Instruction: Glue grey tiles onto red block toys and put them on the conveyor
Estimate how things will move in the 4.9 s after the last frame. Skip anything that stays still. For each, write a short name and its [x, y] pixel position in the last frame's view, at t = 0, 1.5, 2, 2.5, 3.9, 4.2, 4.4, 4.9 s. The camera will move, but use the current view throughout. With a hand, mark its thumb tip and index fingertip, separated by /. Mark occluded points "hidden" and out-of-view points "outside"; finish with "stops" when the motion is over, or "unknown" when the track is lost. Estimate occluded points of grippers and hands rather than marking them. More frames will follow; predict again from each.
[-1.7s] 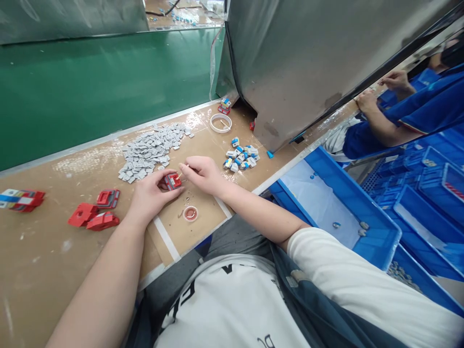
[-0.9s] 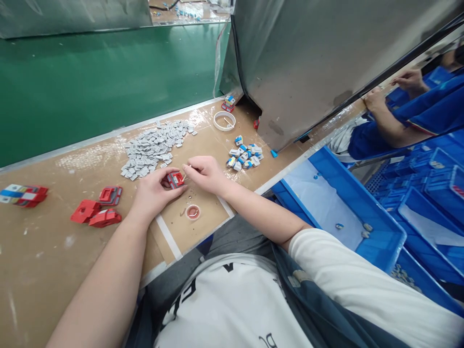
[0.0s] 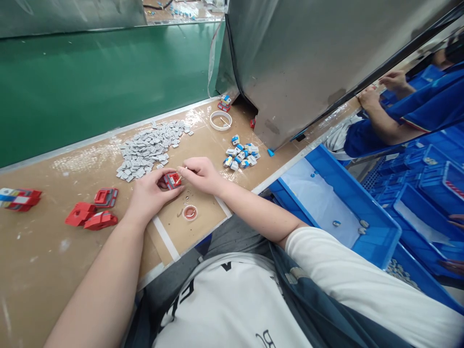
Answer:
red block toy: [173, 180] hidden hidden [152, 174] [165, 173] [159, 179] [156, 179] [163, 200]
thin glue applicator stick: [179, 179] hidden hidden [193, 210] stops
blue, white and yellow toy piece: hidden hidden hidden hidden [160, 163] [155, 168] [153, 168] [160, 187]

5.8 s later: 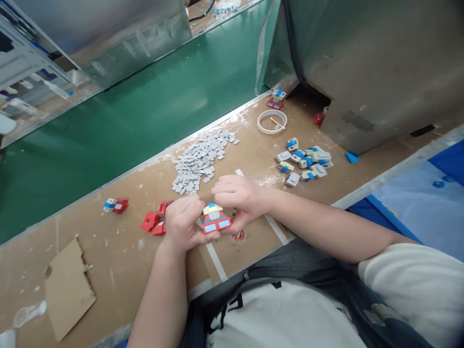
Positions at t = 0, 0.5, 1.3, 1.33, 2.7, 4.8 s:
red block toy: [215, 222] hidden [219, 204] [217, 204] [206, 203] [138, 187]
left hand: [219, 233]/[203, 221] [217, 226]/[201, 220] [202, 182]/[196, 204] [201, 181]/[197, 204] [201, 172]/[202, 192] [144, 180]/[131, 196]
right hand: [212, 232]/[225, 213] [210, 226]/[224, 210] [200, 197]/[222, 195] [199, 194]/[221, 193] [195, 176]/[217, 182] [194, 179]/[215, 191]

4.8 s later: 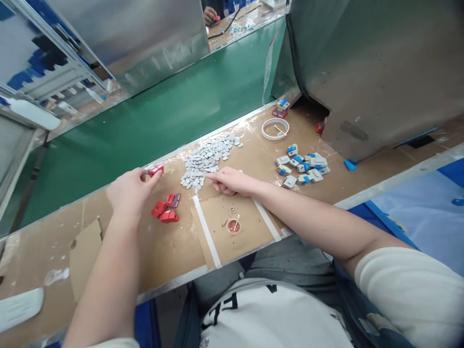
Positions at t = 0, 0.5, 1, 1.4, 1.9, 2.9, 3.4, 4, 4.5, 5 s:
red block toy: [155, 172] [185, 112] stops
red block toy with blue-white top: [135, 193] [135, 193] [135, 193] [133, 189] [142, 172] [167, 119] stops
red block toy: [173, 200] [173, 200] [173, 200] [173, 200] [173, 200] [172, 198] [201, 180] [191, 178] [195, 182] [208, 197]
thin glue applicator stick: [236, 222] [236, 222] [236, 222] [236, 222] [236, 222] [236, 222] [234, 221] [235, 220] [235, 219] [229, 208]
left hand: [158, 172]/[146, 185] [103, 179]/[95, 189] [113, 185]/[108, 194] [144, 192]/[134, 194] unknown
right hand: [200, 174]/[218, 186] [199, 179]/[217, 189] [201, 178]/[218, 189] [201, 180]/[217, 189] [201, 179]/[218, 189] [208, 188]/[231, 191] [230, 220]/[248, 220] [223, 211]/[251, 217] [226, 206]/[254, 217] [236, 184]/[251, 198]

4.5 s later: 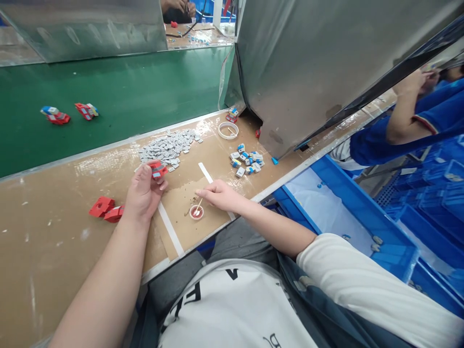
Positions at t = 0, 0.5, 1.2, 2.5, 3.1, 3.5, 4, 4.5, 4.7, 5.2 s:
red block toy: [157, 170] [171, 186] [174, 189] hidden [160, 183] [158, 182] stops
thin glue applicator stick: [199, 204] [192, 194] [184, 182] [203, 201] [198, 209] stops
small grey tile: hidden hidden hidden hidden [176, 163] [169, 166] [166, 166] [161, 170] [159, 172] [159, 176]
left hand: [151, 166]/[158, 165] [173, 168]/[175, 184] [168, 169]/[175, 182] unknown
right hand: [190, 192]/[215, 202] [201, 167]/[213, 183] [184, 170]/[194, 183] [196, 192]/[215, 200] [174, 163]/[176, 162] [166, 165]/[173, 165] [165, 165]/[164, 164] [162, 175]/[160, 169] [159, 173]/[161, 172] [162, 178]/[162, 182]

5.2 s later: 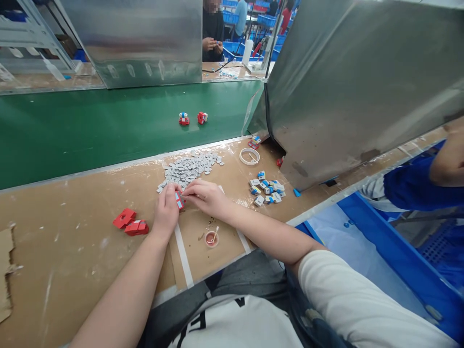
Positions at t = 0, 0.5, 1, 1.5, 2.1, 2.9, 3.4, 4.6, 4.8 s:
red block toy: [178, 200] [180, 207] [179, 204] [184, 206] [184, 202] [179, 198] [187, 202] [196, 205] [196, 206]
thin glue applicator stick: [215, 234] [215, 234] [215, 234] [215, 234] [215, 234] [214, 237] [210, 234] [203, 204] [204, 202]
left hand: [171, 183]/[180, 194] [176, 190]/[184, 199] [173, 191]/[176, 191] [181, 195]/[179, 192] [179, 189]/[176, 188] [172, 185]/[179, 188] [189, 181]/[193, 194] [197, 189]/[195, 200] [197, 188]/[198, 200]
right hand: [184, 197]/[183, 201] [184, 207]/[187, 209] [183, 206]/[183, 212] [186, 207]/[188, 210] [184, 203]/[186, 203] [204, 224]/[220, 225] [206, 233]/[220, 233] [199, 197]/[207, 207] [204, 191]/[211, 203]

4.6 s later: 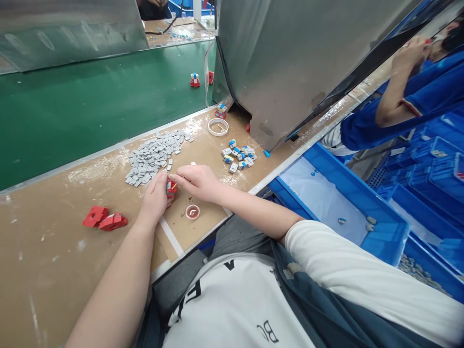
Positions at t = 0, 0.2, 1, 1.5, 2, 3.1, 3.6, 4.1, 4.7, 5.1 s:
red block toy: [171, 188] [171, 188] [171, 189] [173, 190] hidden [152, 184] [146, 172] [144, 175] [150, 185] [152, 185]
thin glue applicator stick: [174, 184] [175, 181] [173, 183] [176, 180] [177, 185] [194, 209] stops
blue, white and yellow toy piece: hidden hidden hidden hidden hidden [225, 154] [217, 156] [161, 151] [157, 172] [153, 174]
right hand: [168, 177]/[182, 186] [173, 170]/[185, 182] [170, 178]/[184, 188] [172, 169]/[187, 181] [180, 182]/[200, 191] [222, 160]/[226, 155] [216, 159]/[212, 156] [162, 148]/[154, 145] [161, 178]/[150, 174] [160, 179]/[149, 178]

